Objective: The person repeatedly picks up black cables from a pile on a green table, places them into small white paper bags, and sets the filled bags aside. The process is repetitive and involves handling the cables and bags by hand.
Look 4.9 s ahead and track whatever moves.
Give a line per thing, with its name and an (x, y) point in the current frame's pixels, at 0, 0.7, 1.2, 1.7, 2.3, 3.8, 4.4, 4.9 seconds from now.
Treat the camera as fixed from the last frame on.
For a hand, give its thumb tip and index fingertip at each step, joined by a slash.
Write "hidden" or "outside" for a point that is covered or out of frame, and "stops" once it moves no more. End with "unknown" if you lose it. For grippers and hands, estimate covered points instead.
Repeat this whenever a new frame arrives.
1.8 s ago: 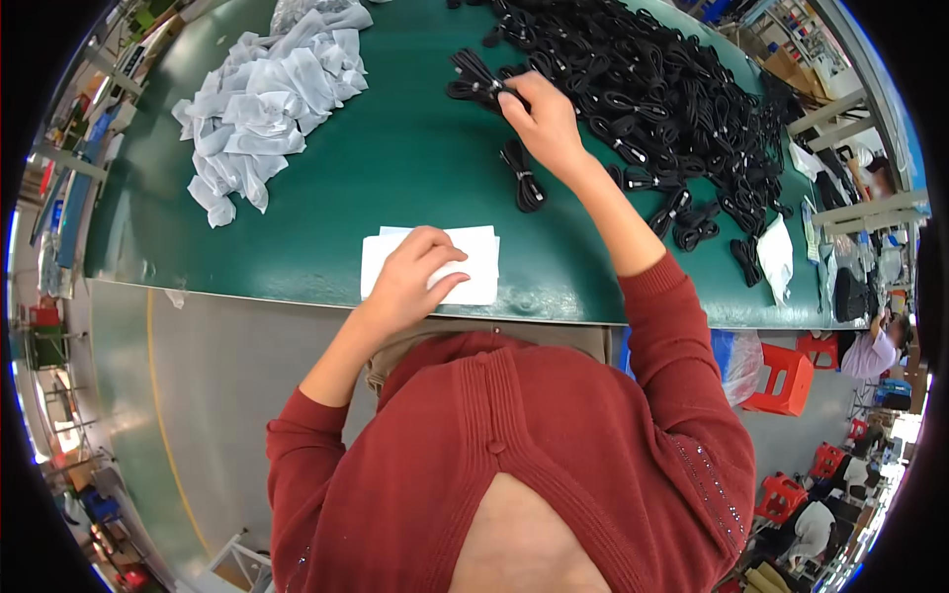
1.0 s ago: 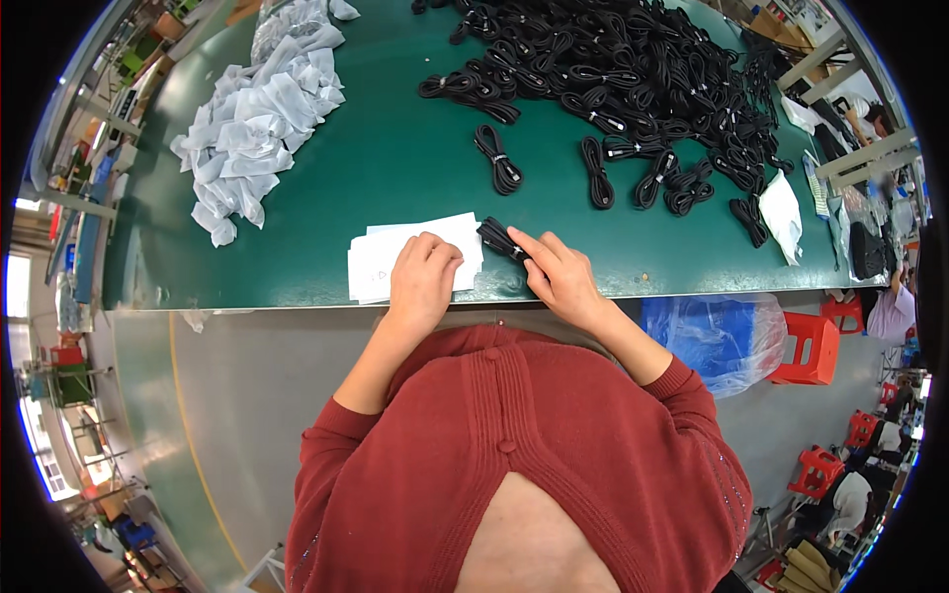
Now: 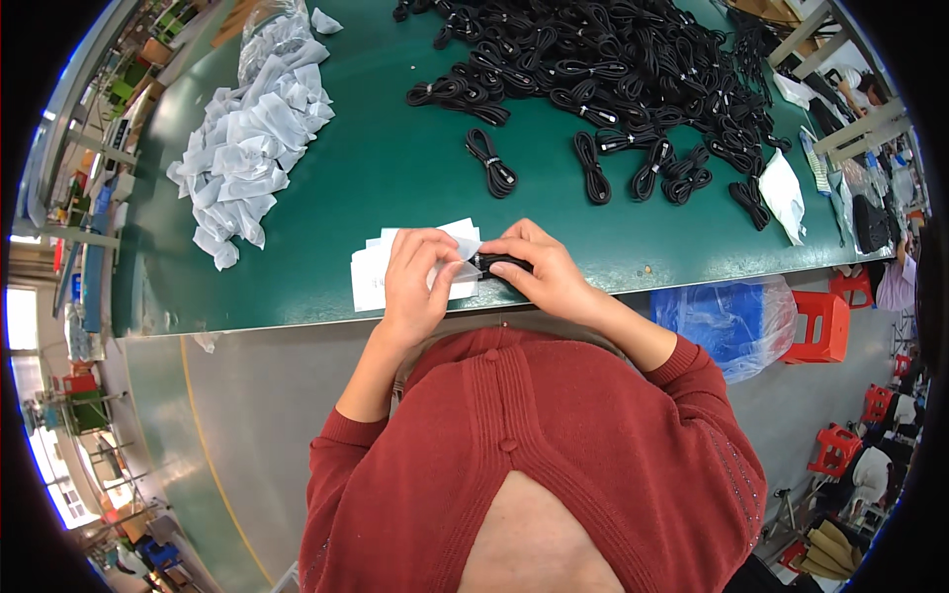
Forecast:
coiled black cable: (491, 163) (491, 170) (496, 258) (494, 271) (505, 272) hidden hidden hidden
coiled black cable: (590, 168) (590, 168) (590, 168) (590, 168) (590, 168) (568, 182) (498, 279) (485, 265)
small white bag: (430, 264) (316, 120) stops
small white bag: hidden (427, 264) (416, 270) (418, 270) (420, 272) (331, 168) stops
small white bag: hidden hidden hidden hidden hidden (418, 268) (417, 271) (441, 258)
left hand: (455, 261)/(450, 260) (432, 253)/(428, 235) (455, 271)/(452, 269) (451, 266)/(452, 263) (464, 278)/(461, 276) (454, 279)/(454, 261) (457, 273)/(453, 270) (449, 243)/(442, 241)
right hand: (496, 268)/(482, 246) (501, 194)/(503, 160) (514, 266)/(498, 242) (513, 272)/(492, 255) (513, 253)/(500, 265) (575, 191)/(579, 173) (506, 278)/(496, 266) (486, 280)/(476, 261)

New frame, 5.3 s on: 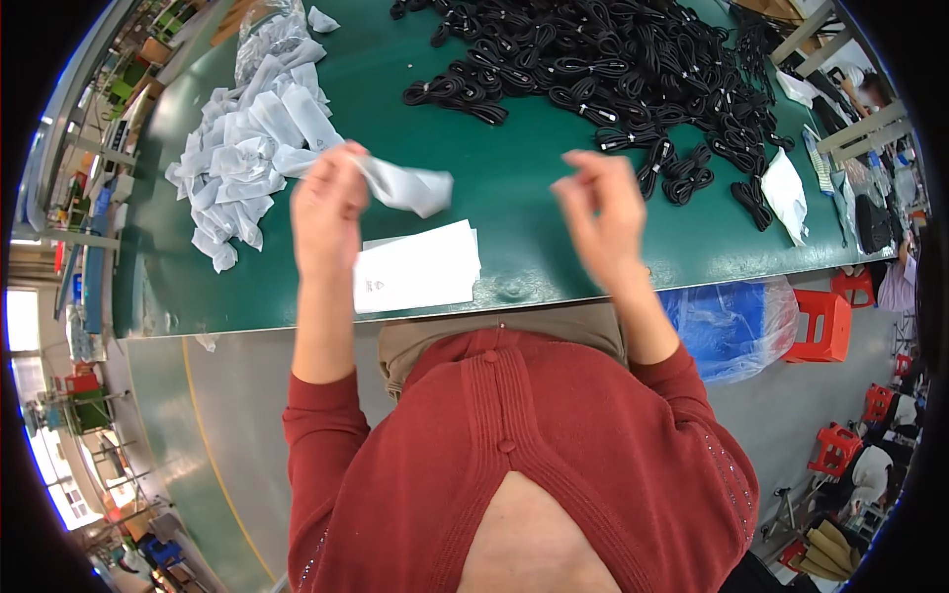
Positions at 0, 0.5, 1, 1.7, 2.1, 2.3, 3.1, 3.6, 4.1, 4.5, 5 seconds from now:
coiled black cable: (652, 168) (631, 185) (503, 267) (494, 269) (487, 254) (469, 251) hidden hidden hidden hidden hidden
coiled black cable: (627, 139) (627, 139) (627, 139) (627, 139) (627, 139) (627, 139) (558, 196) (488, 268) (491, 278) hidden hidden
coiled black cable: hidden hidden hidden hidden hidden hidden (660, 150) (660, 150) (660, 150) (660, 150) (633, 180)
small white bag: (405, 185) (318, 150) stops
small white bag: (417, 268) (417, 268) (412, 270) (417, 269) (441, 266) (440, 253) (314, 211) stops
small white bag: hidden hidden hidden hidden hidden hidden (414, 272) (415, 274) (440, 280) (330, 178) (336, 177)
left hand: (344, 156)/(358, 151) (461, 281)/(456, 269) (446, 265)/(443, 262) (458, 268)/(452, 265) (447, 246)/(441, 247) (433, 235)/(428, 234) (462, 276)/(459, 271) (453, 267)/(450, 264) (445, 261)/(442, 257) (274, 163)/(286, 156) (334, 164)/(332, 164)
right hand: (559, 185)/(570, 159) (631, 203)/(641, 189) (542, 263)/(522, 259) (502, 270)/(496, 260) (496, 271)/(485, 255) (478, 269)/(461, 237) (563, 215)/(571, 174) (513, 281)/(491, 254) (485, 293)/(468, 271) (640, 158)/(661, 137) (629, 197)/(638, 173)

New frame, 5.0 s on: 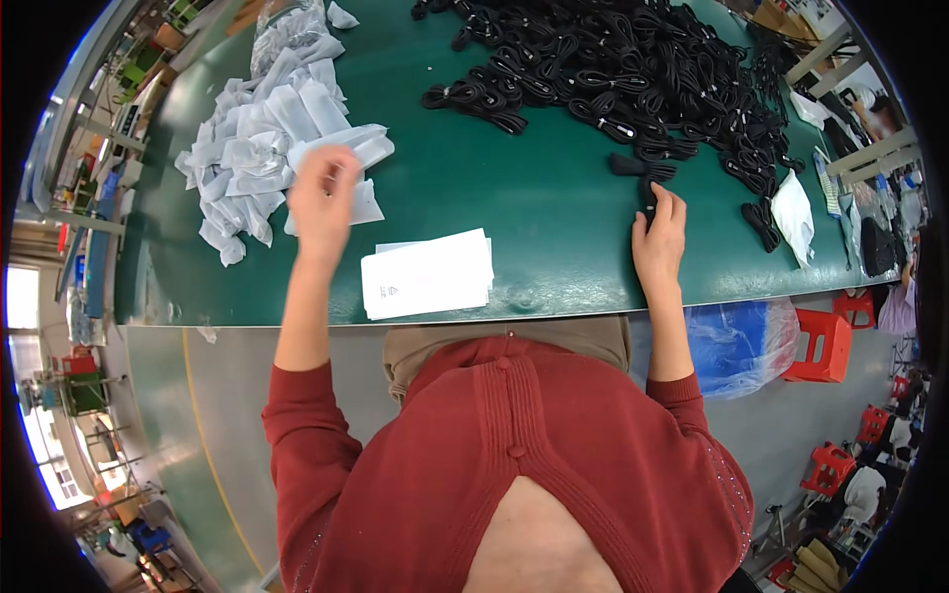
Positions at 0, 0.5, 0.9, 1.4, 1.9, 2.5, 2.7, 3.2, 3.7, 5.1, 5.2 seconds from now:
coiled black cable: (648, 197) (543, 234) (516, 264) (513, 277) (511, 283) (483, 232) (480, 213) (476, 208) (472, 213) hidden hidden
small white bag: (356, 206) (356, 206) (356, 206) (356, 206) (356, 206) (356, 206) (356, 206) (356, 206) (356, 206) (308, 212) (301, 210)
small white bag: (366, 151) (366, 151) (366, 151) (366, 151) (366, 151) (366, 151) (366, 151) (366, 151) (366, 151) (363, 172) (356, 166)
small white bag: (427, 274) (426, 275) (425, 276) (426, 276) (429, 276) (458, 248) (459, 233) (473, 247) (475, 259) hidden hidden
left hand: (352, 163)/(350, 163) (476, 284)/(469, 276) (470, 274)/(467, 271) (467, 272)/(463, 269) (470, 271)/(467, 268) (461, 225)/(460, 227) (461, 201)/(464, 203) (447, 181)/(468, 183) (446, 198)/(464, 199) (389, 193)/(381, 147) (379, 182)/(374, 149)
right hand: (643, 213)/(653, 189) (546, 252)/(534, 232) (525, 279)/(522, 247) (518, 289)/(514, 268) (516, 295)/(509, 268) (496, 256)/(490, 224) (494, 230)/(494, 205) (492, 224)/(492, 201) (496, 235)/(497, 224) (463, 113)/(456, 82) (467, 115)/(459, 88)

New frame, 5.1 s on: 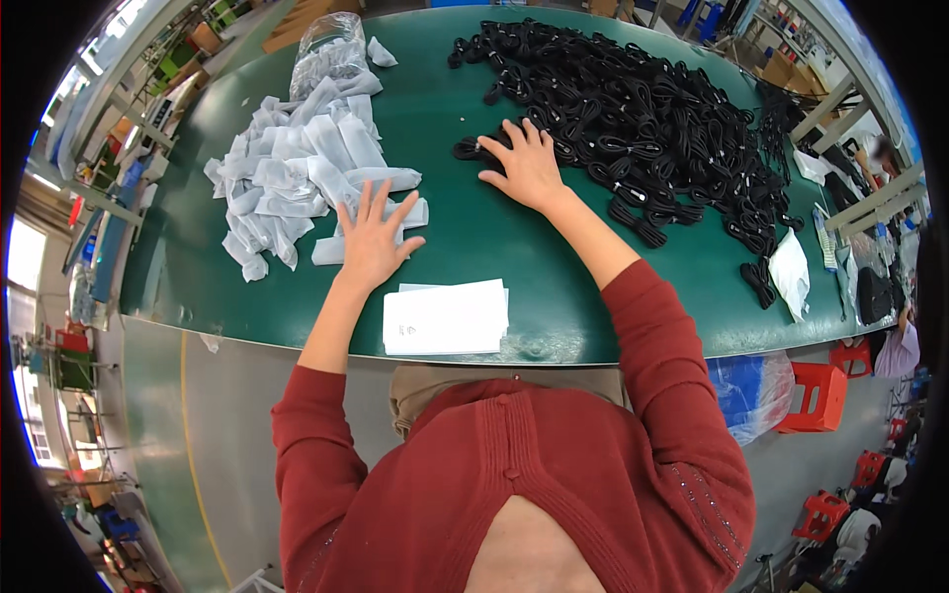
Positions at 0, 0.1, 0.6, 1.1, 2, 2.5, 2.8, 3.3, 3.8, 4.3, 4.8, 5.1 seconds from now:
coiled black cable: hidden hidden hidden (542, 239) (524, 336) hidden hidden hidden hidden hidden hidden hidden
coiled black cable: hidden hidden hidden (572, 220) (572, 220) (572, 220) (573, 226) (532, 308) (525, 334) (521, 331) hidden hidden
small white bag: (443, 319) (443, 319) (443, 319) (443, 319) (451, 325) (467, 266) (381, 227) stops
small white bag: hidden hidden hidden hidden hidden (453, 320) (453, 320) (446, 320) (448, 320) (455, 320) (380, 194) (361, 176)
left hand: (412, 236)/(410, 192) (403, 225)/(402, 193) (354, 162)/(351, 161) (454, 307)/(455, 289) (488, 329)/(486, 326) (436, 246)/(436, 243) (368, 200)/(356, 188) (485, 328)/(481, 324) (486, 329)/(485, 326) (490, 319)/(487, 315) (336, 163)/(342, 160) (405, 227)/(400, 213)
right hand: (488, 168)/(485, 137) (491, 169)/(486, 143) (558, 214)/(568, 196) (550, 249)/(556, 235) (527, 327)/(522, 317) (524, 280)/(525, 248) (580, 243)/(585, 220) (548, 323)/(542, 298) (538, 338)/(527, 319) (520, 338)/(507, 313) (572, 221)/(579, 193) (576, 224)/(583, 203)

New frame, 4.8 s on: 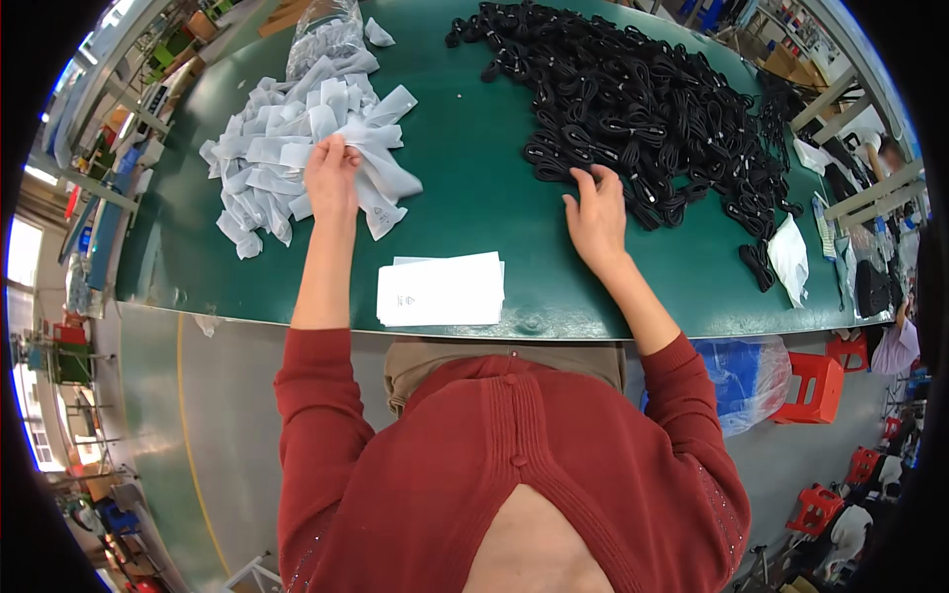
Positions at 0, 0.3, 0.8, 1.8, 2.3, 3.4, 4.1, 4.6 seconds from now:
coiled black cable: (562, 175) (566, 186) (527, 270) (533, 315) (398, 152) hidden hidden hidden
coiled black cable: (633, 203) (633, 203) (633, 203) (633, 203) hidden (531, 284) (528, 305) (516, 281)
small white bag: (378, 166) (359, 149) (359, 149) (359, 149) hidden hidden hidden hidden
small white bag: (439, 291) (439, 291) (439, 291) (450, 293) (400, 185) (398, 151) stops
small white bag: hidden hidden hidden hidden (441, 290) (441, 292) (448, 290) (474, 278)
left hand: (334, 135)/(340, 133) (402, 199)/(398, 186) (486, 302)/(481, 291) (489, 301)/(488, 296) (371, 140)/(378, 143) (480, 300)/(479, 295) (478, 296)/(478, 293) (476, 267)/(472, 264)
right hand: (571, 197)/(578, 169) (575, 201)/(582, 181) (545, 288)/(539, 272) (530, 310)/(523, 308) (610, 208)/(614, 185) (546, 295)/(544, 278) (542, 292)/(530, 306) (509, 289)/(514, 260)

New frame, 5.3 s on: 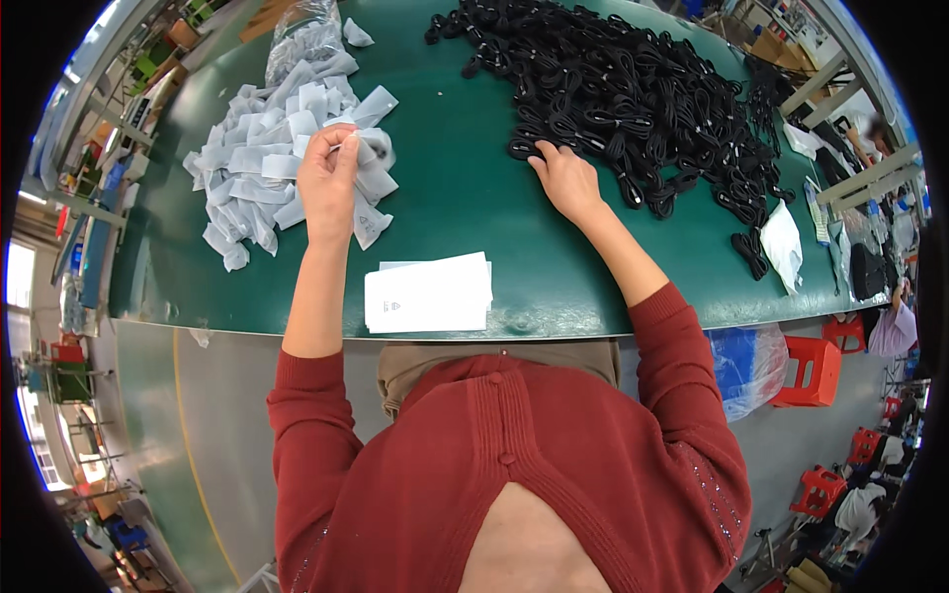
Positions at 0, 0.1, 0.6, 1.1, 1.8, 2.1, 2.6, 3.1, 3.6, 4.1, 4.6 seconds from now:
coiled black cable: (534, 151) (534, 165) (555, 206) (511, 284) (510, 293) (478, 206) hidden hidden hidden hidden hidden
coiled black cable: hidden hidden (537, 153) (537, 153) (537, 153) (537, 153) (537, 153) (539, 155) (515, 241) (510, 308) (479, 254)
small white bag: (371, 147) (356, 145) (406, 193) stops
small white bag: (427, 294) (427, 294) (427, 294) (424, 297) (439, 296) (443, 233) (450, 213) (371, 138) (384, 129) stops
small white bag: hidden hidden hidden hidden hidden (437, 294) (437, 294) (437, 294) (425, 296) (430, 296) (456, 275)
left hand: (354, 137)/(356, 136) (348, 136)/(354, 133) (408, 219)/(403, 202) (468, 302)/(463, 298) (470, 288)/(468, 286) (437, 210)/(438, 212) (439, 179)/(448, 178) (382, 185)/(372, 166) (469, 299)/(466, 294) (469, 297)/(466, 294) (450, 246)/(448, 244)
right hand: (532, 158)/(542, 146) (529, 161)/(544, 156) (563, 222)/(566, 208) (533, 300)/(524, 277) (506, 298)/(496, 271) (520, 214)/(511, 187) (472, 196)/(459, 178) (547, 173)/(557, 156) (528, 258)/(530, 247) (520, 305)/(507, 295) (498, 273)/(489, 232)

